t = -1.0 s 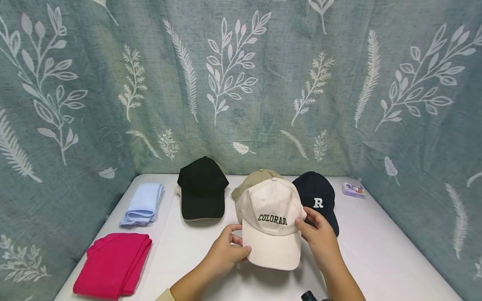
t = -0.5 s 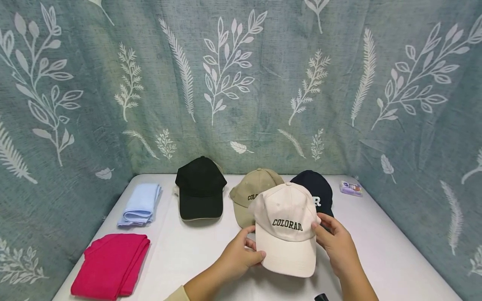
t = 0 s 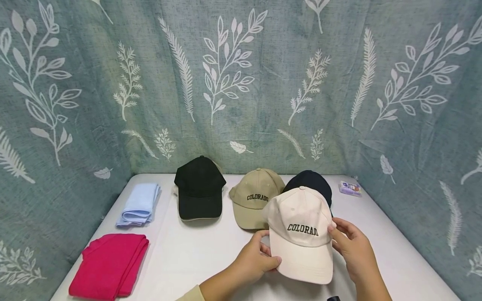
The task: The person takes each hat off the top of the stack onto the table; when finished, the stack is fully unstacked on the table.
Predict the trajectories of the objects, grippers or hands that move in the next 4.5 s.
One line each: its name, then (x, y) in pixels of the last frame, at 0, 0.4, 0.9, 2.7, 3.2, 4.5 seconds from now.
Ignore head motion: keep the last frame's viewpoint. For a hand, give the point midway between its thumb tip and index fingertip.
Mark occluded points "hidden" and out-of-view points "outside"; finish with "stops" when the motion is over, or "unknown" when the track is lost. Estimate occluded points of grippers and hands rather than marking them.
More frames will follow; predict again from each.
cream COLORADO baseball cap: (301, 232) (314, 235) (325, 241) (339, 258) (334, 252) (334, 252)
left hand: (280, 243) (292, 244) (303, 248) (318, 277) (315, 269) (244, 238)
right hand: (332, 218) (343, 221) (354, 224) (360, 237) (364, 227) (284, 206)

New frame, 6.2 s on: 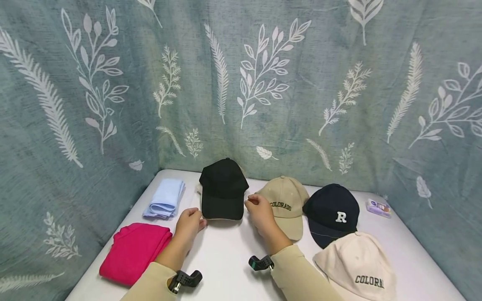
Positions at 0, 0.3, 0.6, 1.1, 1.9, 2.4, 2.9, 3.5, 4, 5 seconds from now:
plain black baseball cap: (224, 189) (224, 189) (224, 189) (223, 189) (224, 192) (227, 195) (232, 198) (239, 202) (247, 205) (262, 220)
left hand: (207, 208) (208, 209) (208, 209) (208, 208) (210, 211) (214, 213) (218, 215) (224, 219) (230, 224) (245, 238)
right hand: (252, 198) (251, 196) (250, 195) (248, 196) (251, 196) (253, 197) (259, 196) (269, 196) (279, 197) (294, 209)

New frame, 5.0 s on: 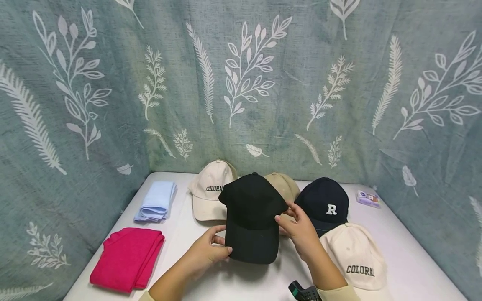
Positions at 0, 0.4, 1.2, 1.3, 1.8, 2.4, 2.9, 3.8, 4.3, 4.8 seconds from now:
plain black baseball cap: (253, 217) (266, 223) (287, 236) (287, 237) (286, 241) (285, 241) (286, 242) (286, 245) (269, 227) (269, 227)
left hand: (236, 235) (244, 240) (263, 254) (263, 255) (264, 256) (263, 255) (264, 257) (257, 253) (218, 226) (199, 210)
right hand: (284, 205) (293, 212) (306, 219) (307, 220) (307, 222) (307, 223) (303, 226) (305, 224) (291, 208) (255, 192)

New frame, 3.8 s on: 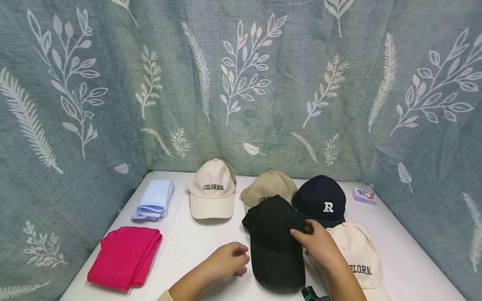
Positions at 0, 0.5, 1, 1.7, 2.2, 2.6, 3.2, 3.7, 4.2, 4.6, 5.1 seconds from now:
plain black baseball cap: (276, 240) (257, 221) stops
left hand: (254, 250) (215, 225) (197, 209) (196, 208) (197, 208) (198, 208) (200, 209) (199, 210) (197, 212) stops
right hand: (301, 221) (287, 206) (251, 190) (236, 182) (236, 188) (236, 188) (231, 187) (228, 189) stops

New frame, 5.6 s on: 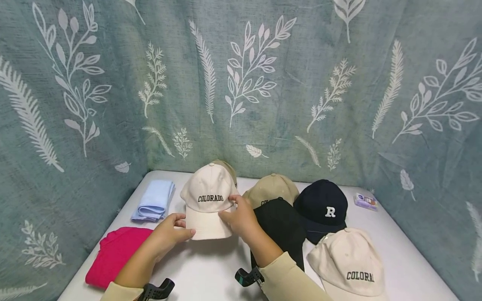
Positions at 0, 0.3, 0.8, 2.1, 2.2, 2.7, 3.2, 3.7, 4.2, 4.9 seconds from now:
cream COLORADO baseball cap: (209, 201) (210, 208) (211, 220) (214, 243) stops
left hand: (199, 222) (198, 226) (198, 233) (200, 248) (201, 247) (200, 247) (200, 246) (197, 238) (193, 214) (202, 187)
right hand: (230, 204) (233, 209) (235, 219) (234, 238) (235, 238) (235, 241) (236, 239) (239, 232) (244, 210) (233, 187)

